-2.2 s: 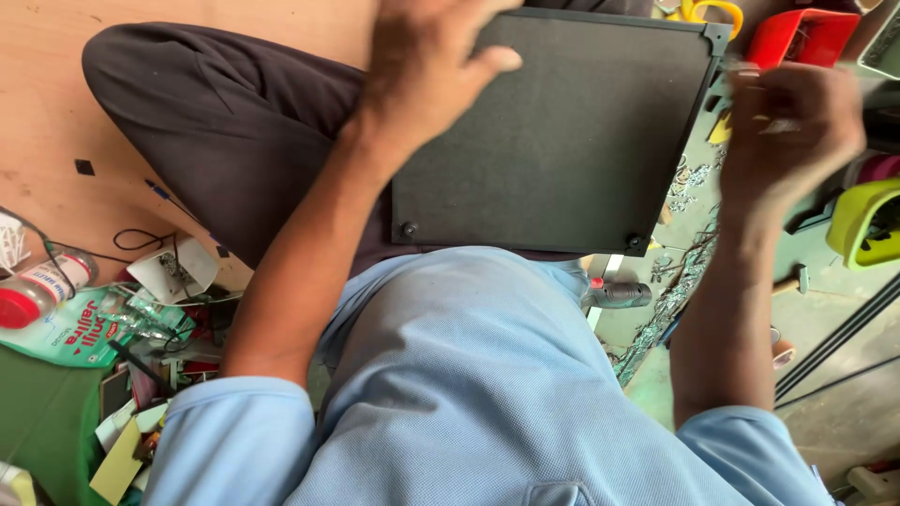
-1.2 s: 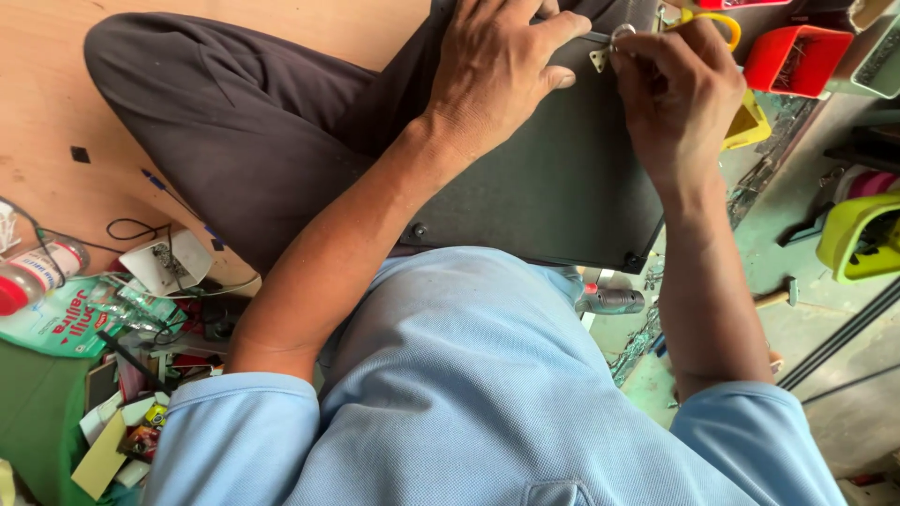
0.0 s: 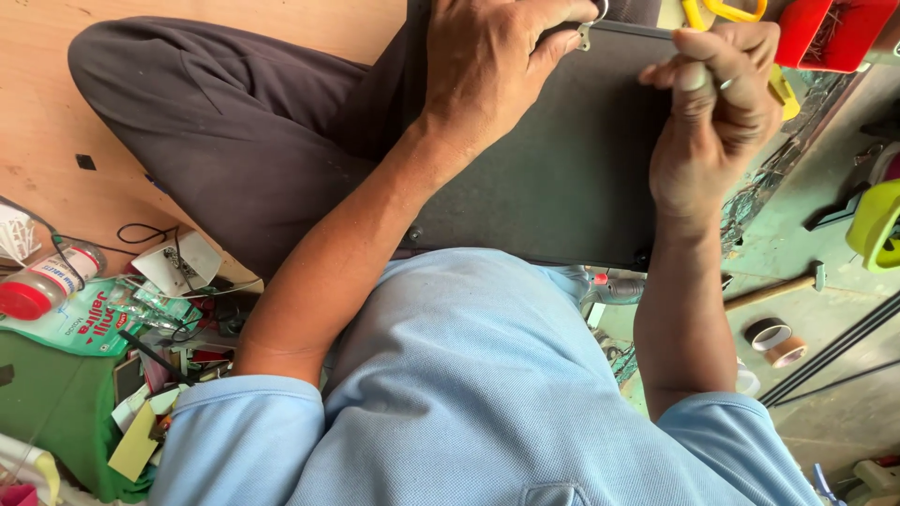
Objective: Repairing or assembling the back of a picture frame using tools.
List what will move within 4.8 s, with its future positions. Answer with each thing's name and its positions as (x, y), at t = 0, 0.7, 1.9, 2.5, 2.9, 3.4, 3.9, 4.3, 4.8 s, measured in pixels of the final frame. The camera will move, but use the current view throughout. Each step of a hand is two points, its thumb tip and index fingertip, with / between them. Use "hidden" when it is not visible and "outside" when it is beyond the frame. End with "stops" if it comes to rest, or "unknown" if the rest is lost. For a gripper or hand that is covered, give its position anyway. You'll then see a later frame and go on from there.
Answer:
black picture frame: (546, 143) (542, 142) (556, 144) (559, 145) (550, 148) (545, 156) (551, 157) stops
metal ring hanger: (591, 22) (591, 25) (593, 26) (597, 24) (592, 13) (588, 27) (583, 32) (593, 31) (582, 40)
large hammer with pale wooden handle: hidden hidden hidden hidden hidden hidden hidden (732, 112) (664, 120)
left hand: (589, 40)/(586, 11) (589, 42)/(583, 15) (585, 45)/(589, 12) (584, 47)/(592, 13) (585, 53)/(592, 40) (591, 59)/(593, 55) (582, 61)/(585, 59) (593, 61)/(591, 59) (590, 64)/(585, 60)
right hand: (692, 64)/(688, 34) (665, 52)/(684, 18) (617, 54)/(616, 43) (611, 50)/(622, 20) (607, 54)/(601, 17) (725, 137)/(725, 135) (683, 152)/(695, 134) (706, 171)/(731, 135) (720, 197)/(725, 173)

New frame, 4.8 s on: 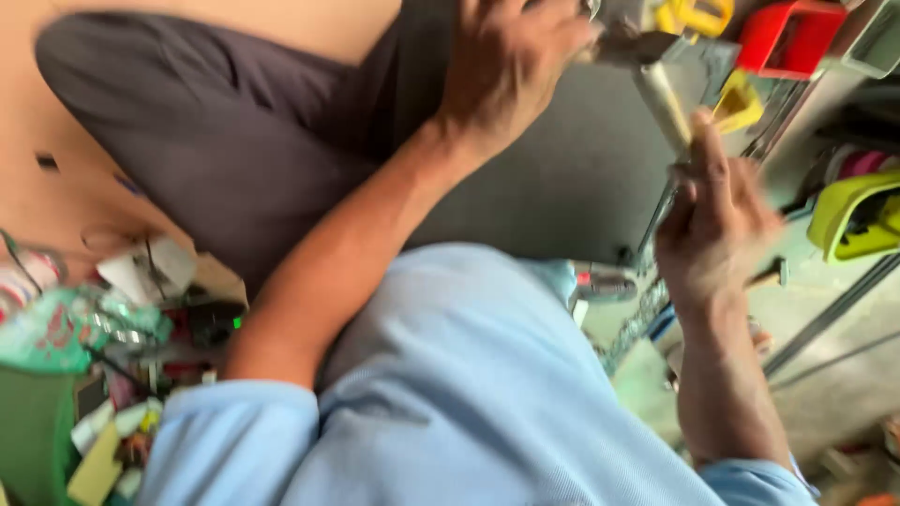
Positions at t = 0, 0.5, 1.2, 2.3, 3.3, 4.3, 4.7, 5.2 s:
metal ring hanger: (591, 14) (594, 23) (603, 23) (596, 21) (607, 23) (594, 24) stops
left hand: (598, 40)/(593, 36) (597, 38)/(591, 18) (598, 32)/(580, 3) (589, 39)/(595, 14) (588, 41)/(607, 13) (596, 38)/(588, 25) (595, 37)/(586, 22) (591, 33)/(586, 18)
right hand: (719, 178)/(724, 154) (651, 174)/(644, 173) (650, 58)/(660, 22) (668, 115)/(654, 120) (745, 142)/(754, 145) (628, 49)/(643, 59) (613, 60)/(631, 68) (589, 58)/(596, 49)

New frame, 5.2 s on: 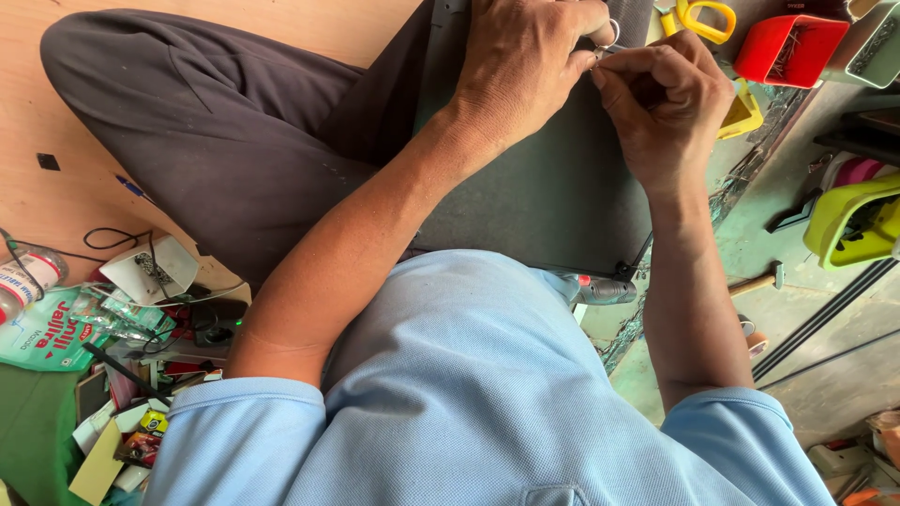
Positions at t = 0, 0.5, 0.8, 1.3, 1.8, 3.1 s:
black picture frame: (555, 155) (555, 155) (558, 151) (555, 153) (557, 153) (568, 167)
small silver screw: (598, 59) (596, 57) (599, 52) (595, 53) (599, 69) (608, 76)
right hand: (599, 76)/(606, 68) (599, 68)/(608, 70) (602, 72)/(610, 66) (601, 82)/(603, 58) (693, 159)/(679, 149) (750, 174)/(775, 152)

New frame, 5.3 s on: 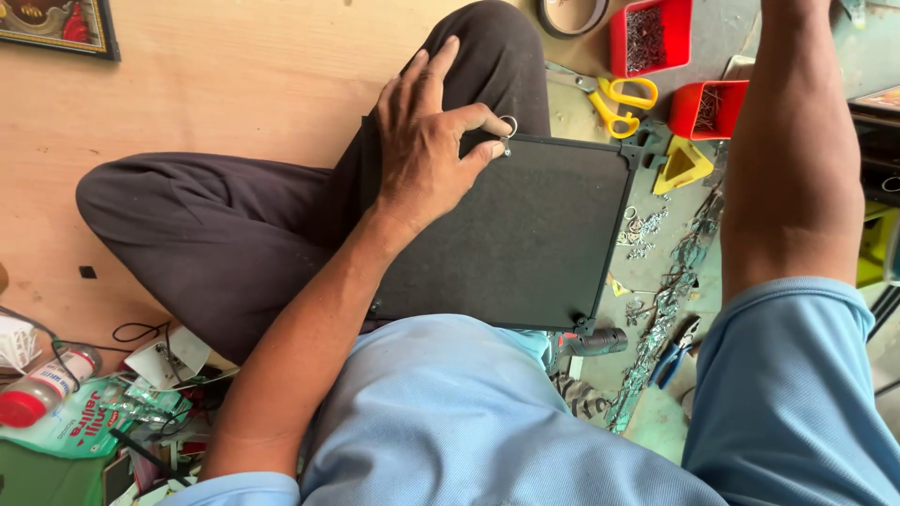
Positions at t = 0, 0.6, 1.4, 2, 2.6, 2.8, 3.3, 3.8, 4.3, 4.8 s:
cordless drill: (586, 342) (586, 342) (586, 342) (586, 342) (586, 342) (586, 342) (578, 334) (734, 246) (579, 220) (568, 205)
red plastic bin of nails: (706, 110) (706, 110) (706, 110) (732, 97) hidden hidden hidden (667, 87) stops
left hand: (500, 150)/(497, 130) (502, 154)/(499, 137) (503, 154)/(497, 140) (505, 149)/(500, 134) (502, 148)/(495, 129) (505, 147)/(499, 127) (509, 148)/(497, 132) (502, 143)/(492, 131) (498, 134)/(494, 141) (495, 130)/(494, 145)

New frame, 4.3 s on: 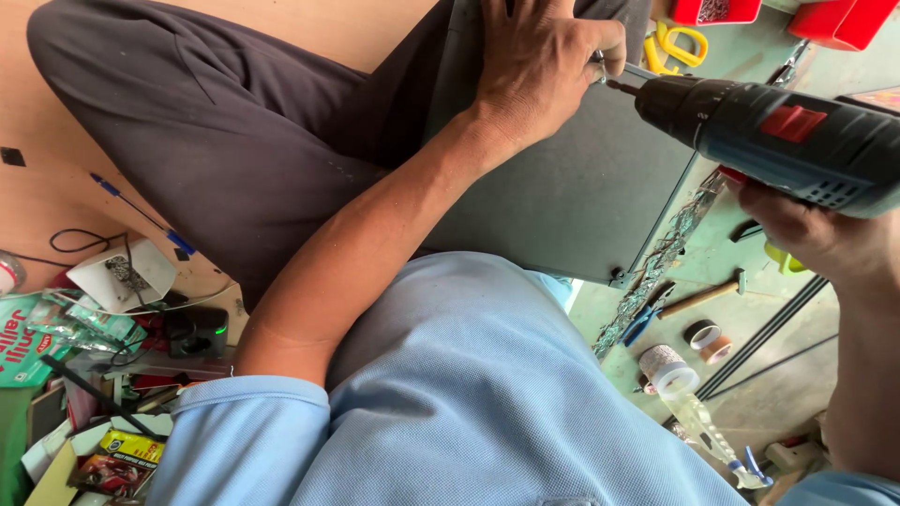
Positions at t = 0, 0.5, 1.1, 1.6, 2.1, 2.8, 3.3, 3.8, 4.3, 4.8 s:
black picture frame: (562, 162) (561, 158) (556, 161) (554, 160) (569, 164) (586, 160) (573, 147) (597, 162) (585, 162) (577, 167)
metal ring hanger: (600, 65) (600, 66) (603, 62) (600, 62) (612, 65) (612, 59) (597, 45) (636, 67) (625, 65) (619, 69)
cordless drill: (780, 141) (761, 122) (752, 108) (751, 104) (796, 127) (608, 303) (597, 306) stops
left hand: (604, 60)/(603, 65) (601, 55)/(599, 71) (597, 64)/(596, 53) (598, 68)/(590, 61) (603, 78)/(605, 54) (590, 78)/(608, 50) (568, 73)/(596, 33) (615, 92)/(642, 57) (614, 84)/(623, 64) (610, 88)/(617, 65)
right hand: (744, 192)/(747, 163) (734, 174)/(739, 132) (722, 175)/(729, 126) (721, 177)/(725, 118) (721, 193)/(735, 143) (584, 318)/(596, 295) (642, 150)/(654, 153) (667, 137)/(654, 135) (797, 90)/(809, 82) (667, 87)/(674, 92)

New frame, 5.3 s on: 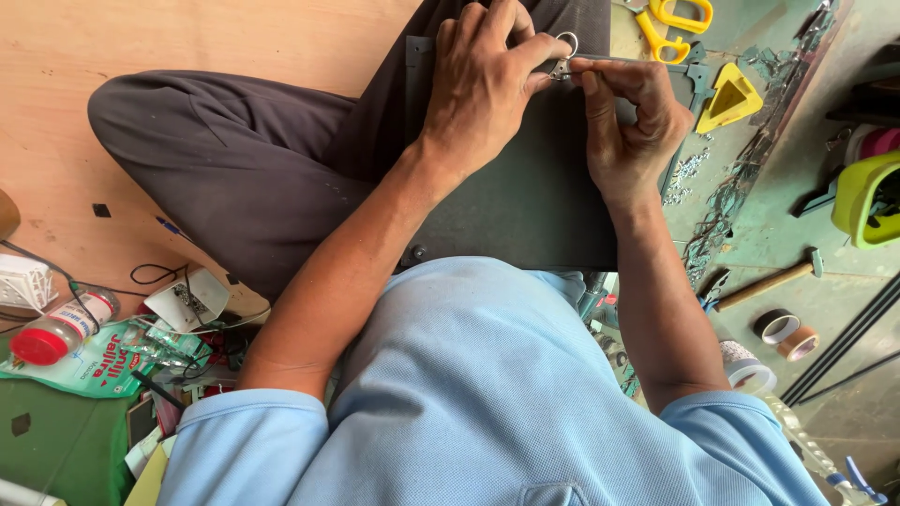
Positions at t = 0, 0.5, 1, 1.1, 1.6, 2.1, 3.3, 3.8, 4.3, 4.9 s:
black picture frame: (541, 162) (547, 158) (538, 162) (536, 160) (542, 160) (546, 159) (515, 161) (508, 160) stops
metal ring hanger: (564, 55) (569, 47) (559, 51) (554, 48) (562, 49) (570, 36) (541, 53) stops
large hammer with pale wooden handle: hidden hidden hidden hidden hidden (783, 160) hidden hidden hidden (630, 224)
left hand: (550, 78)/(562, 40) (558, 79)/(568, 51) (556, 74)/(559, 70) (555, 73)/(554, 70) (554, 71)/(560, 68) (555, 59)/(557, 65) (544, 29)/(542, 25) outside outside outside
right hand: (589, 68)/(597, 68) (577, 68)/(589, 63) (742, 105)/(743, 102) (683, 159)/(687, 150) (681, 177)/(689, 164) (730, 247)/(723, 219) (683, 173)/(686, 170) (748, 92)/(768, 82) (680, 98)/(718, 74) (742, 111)/(759, 94)

